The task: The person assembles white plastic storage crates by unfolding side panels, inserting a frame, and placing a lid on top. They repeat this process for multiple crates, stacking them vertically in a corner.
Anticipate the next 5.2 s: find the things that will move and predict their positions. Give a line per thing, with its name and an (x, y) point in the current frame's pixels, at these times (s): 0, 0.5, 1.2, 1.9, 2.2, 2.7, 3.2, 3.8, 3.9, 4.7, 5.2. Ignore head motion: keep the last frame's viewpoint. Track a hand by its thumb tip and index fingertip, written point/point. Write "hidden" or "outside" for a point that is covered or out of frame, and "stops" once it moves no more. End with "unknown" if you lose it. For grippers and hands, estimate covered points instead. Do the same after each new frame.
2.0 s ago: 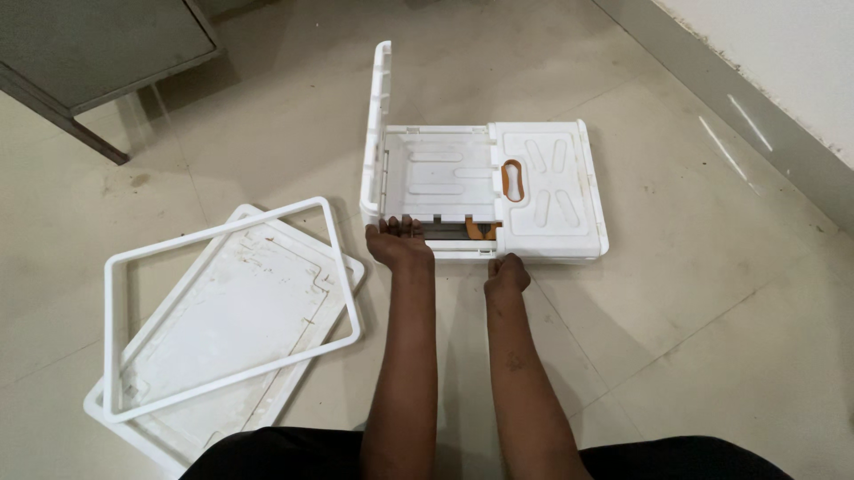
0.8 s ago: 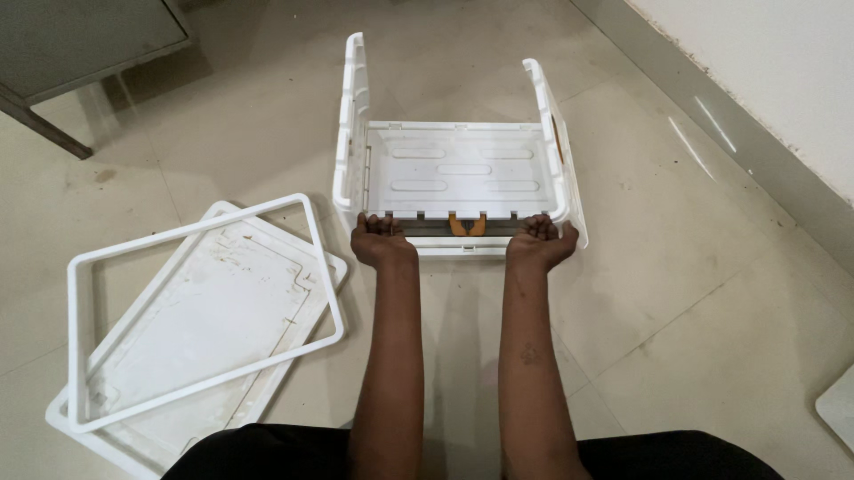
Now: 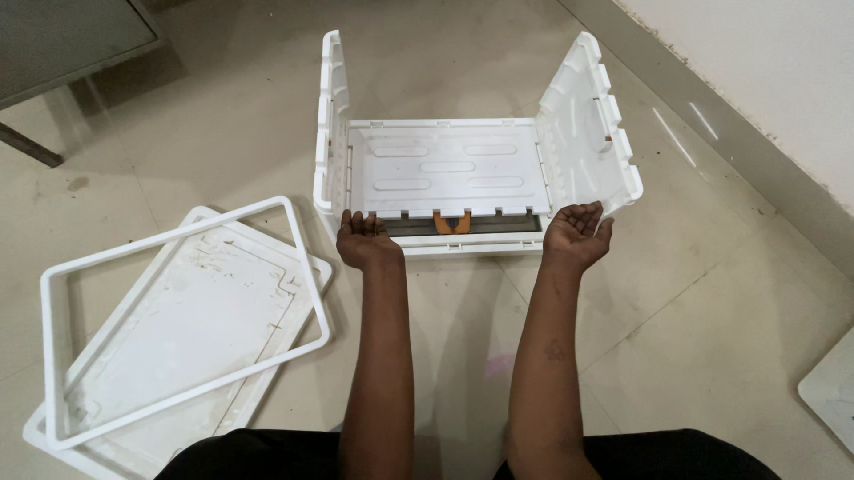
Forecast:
white foldable plastic crate: (454, 173) (453, 175) (454, 175) (450, 176) (451, 175) (454, 175) (454, 175) (456, 174) (458, 173) (475, 175) (482, 184)
left hand: (346, 227)/(348, 209) (355, 227)/(358, 211) (347, 230)/(349, 213) (346, 233)/(347, 216) (341, 230)/(345, 215) (348, 231)/(350, 216) (342, 232)/(345, 218) (342, 237)/(345, 219) (342, 236)/(346, 220) (358, 224)/(363, 221) (375, 229)/(379, 220)
right hand: (615, 220)/(600, 207) (573, 202)/(566, 193) (542, 204)/(535, 197) (513, 207)/(508, 202) (511, 207)/(507, 200) (502, 216)/(496, 208) (489, 221)/(472, 221) (490, 214)/(464, 220) (490, 212)/(465, 216) (509, 158)/(493, 152) (502, 136)/(499, 140)

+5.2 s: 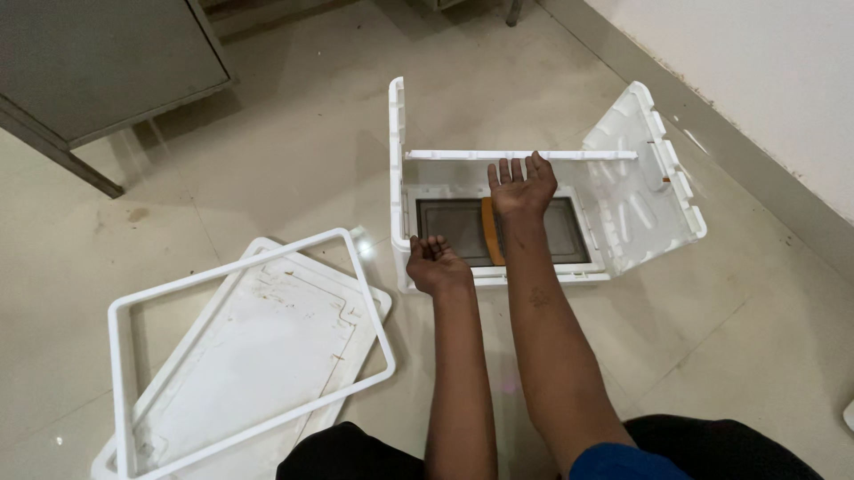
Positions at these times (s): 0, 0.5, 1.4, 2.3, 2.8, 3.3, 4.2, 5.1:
white foldable plastic crate: (514, 200) (519, 202) (550, 195) (551, 196) (546, 196) (490, 193) (503, 192) (501, 190)
left hand: (413, 245)/(417, 237) (409, 243)/(412, 237) (418, 256)/(414, 244) (429, 251)/(425, 242) (438, 225)/(437, 212) (435, 224)/(433, 211) (453, 199)/(452, 189) (395, 187)/(356, 179)
right hand: (536, 154)/(529, 158) (500, 136)/(495, 136) (530, 69)/(510, 71) (511, 78)/(499, 80) (537, 98)/(518, 92) (562, 117)/(570, 107) (605, 150)/(646, 144) (614, 150)/(645, 149)

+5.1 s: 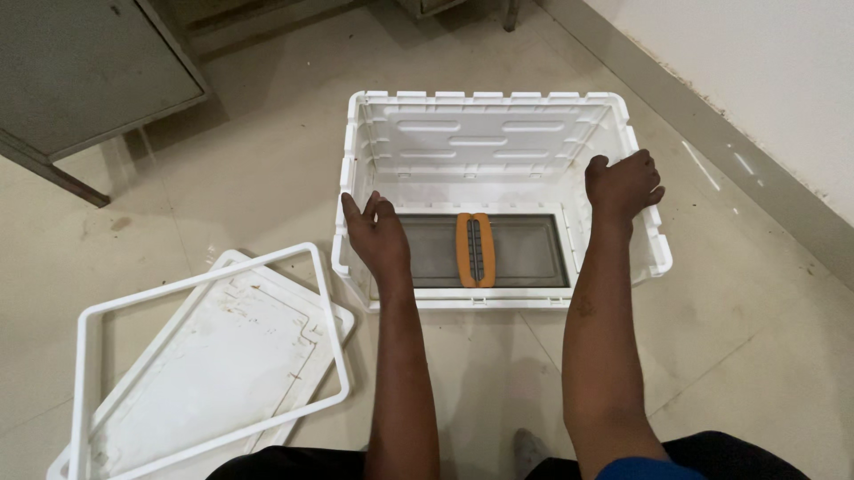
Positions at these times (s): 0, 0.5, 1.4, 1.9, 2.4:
white foldable plastic crate: (490, 204) (500, 209) (500, 189) (493, 179) (480, 174)
left hand: (381, 201)/(344, 193) (476, 243)/(486, 243) (479, 287)/(481, 290) (480, 282)/(481, 285) (438, 264)/(440, 261)
right hand: (603, 165)/(634, 163) (532, 205)/(528, 206) (481, 262)/(495, 275) (473, 254)/(482, 268) (473, 237)/(470, 245)

